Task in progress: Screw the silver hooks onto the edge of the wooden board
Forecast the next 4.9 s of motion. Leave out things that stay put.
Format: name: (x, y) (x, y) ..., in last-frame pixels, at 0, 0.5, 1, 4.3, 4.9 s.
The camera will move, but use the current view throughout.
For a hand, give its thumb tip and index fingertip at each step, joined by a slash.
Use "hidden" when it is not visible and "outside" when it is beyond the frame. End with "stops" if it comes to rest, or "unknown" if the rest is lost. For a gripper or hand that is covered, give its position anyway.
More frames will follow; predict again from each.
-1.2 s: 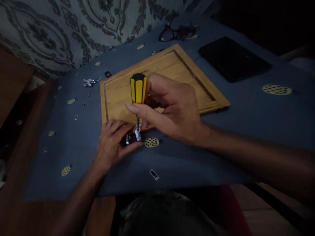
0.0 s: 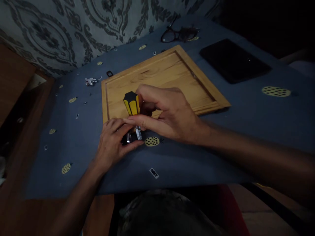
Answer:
yellow and black screwdriver: (134, 115) (135, 114) (133, 113) (146, 108) (143, 111)
right hand: (121, 116)/(139, 115) (117, 118)/(134, 119) (121, 117)/(141, 121) (143, 104)/(154, 111) (137, 110)/(148, 117)

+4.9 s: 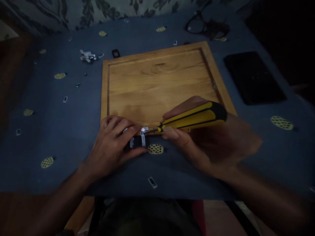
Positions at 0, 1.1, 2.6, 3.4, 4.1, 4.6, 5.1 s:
yellow and black screwdriver: (167, 126) (156, 146) hidden (150, 136) (154, 137) (201, 135) (211, 145)
left hand: (147, 145)/(141, 130) (144, 141)/(139, 134) (142, 142)/(139, 132) (142, 141)/(139, 132) (142, 141)/(138, 132) (144, 145)/(139, 129) (124, 123)/(130, 120)
right hand: (159, 121)/(174, 136) (149, 157)/(150, 143) unknown

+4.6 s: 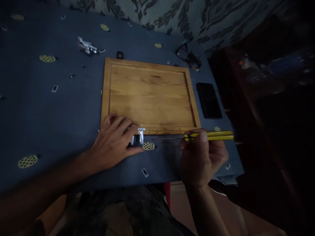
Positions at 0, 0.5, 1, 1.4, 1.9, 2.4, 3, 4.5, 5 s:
yellow and black screwdriver: (190, 137) (188, 142) (175, 115) (150, 99) stops
left hand: (141, 143)/(138, 129) (133, 123)/(136, 121) (110, 97)/(112, 102) (111, 101)/(111, 95) (73, 67)/(68, 61) (88, 47)/(84, 37) (78, 39)/(74, 32) (83, 44)/(79, 41) unknown
right hand: (200, 130)/(191, 134) (200, 137)/(188, 141) (193, 113)/(186, 113) (161, 98)/(162, 101) (190, 100)/(176, 98) (180, 106)/(166, 109) (183, 106)/(166, 110) (172, 106)/(161, 112) (171, 106)/(161, 112)

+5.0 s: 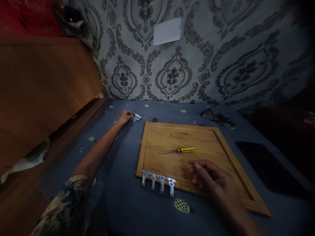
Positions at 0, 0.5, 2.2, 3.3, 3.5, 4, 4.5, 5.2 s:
silver hook: hidden hidden (130, 130) (130, 142) (131, 143) (130, 143) (150, 149) (185, 172)
right hand: (193, 162)/(190, 167) (193, 162)/(190, 167) (188, 162)/(187, 168) (134, 147)/(132, 149) (135, 146)/(133, 150) (134, 146)/(134, 150) (149, 156)/(152, 163) (191, 177)/(190, 189)

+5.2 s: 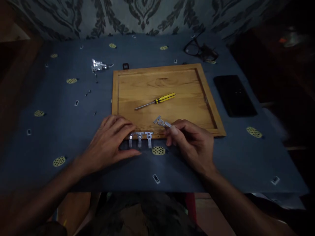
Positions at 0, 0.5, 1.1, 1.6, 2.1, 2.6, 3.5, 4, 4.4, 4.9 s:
yellow and black screwdriver: (157, 101) (157, 101) (157, 101) (157, 101) (157, 101) (157, 101) (157, 101) (157, 101) (156, 102) (156, 129)
silver hook: (162, 123) (163, 123) (171, 139) (169, 141) (165, 139) (162, 139) stops
left hand: (140, 149)/(137, 130) (143, 150)/(140, 126) (148, 149)/(149, 132) (149, 146)/(153, 135) (151, 149)/(153, 135) (148, 153)/(146, 138) (153, 152)/(152, 133) (149, 151)/(142, 131) (132, 135)/(132, 121) (142, 140)/(142, 121)
right hand: (170, 127)/(168, 137) (170, 124)/(169, 138) (177, 146)/(178, 156) (174, 148)/(174, 155) (171, 145)/(166, 149) (165, 146)/(160, 147) (162, 148)/(162, 151) (167, 129)/(164, 128) (154, 108)/(146, 106) (160, 122)/(154, 134)

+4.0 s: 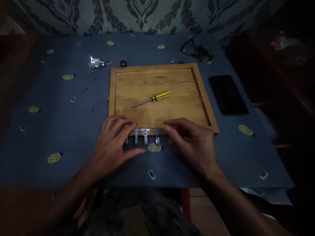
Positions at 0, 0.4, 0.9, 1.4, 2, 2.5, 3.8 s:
yellow and black screwdriver: (153, 99) (152, 99) (152, 124) (166, 143) (197, 184) (196, 145) (162, 132)
left hand: (145, 146)/(139, 127) (128, 130)/(128, 117) (138, 135)/(138, 116) (158, 175)/(179, 178) (162, 180)/(161, 179) (148, 147)/(145, 128) (148, 143)/(144, 130)
right hand: (163, 125)/(160, 124) (150, 105)/(142, 104) (155, 117)/(150, 129) (173, 164)/(164, 170) (239, 204)/(217, 172) (206, 149)/(210, 140) (159, 135)/(161, 132)

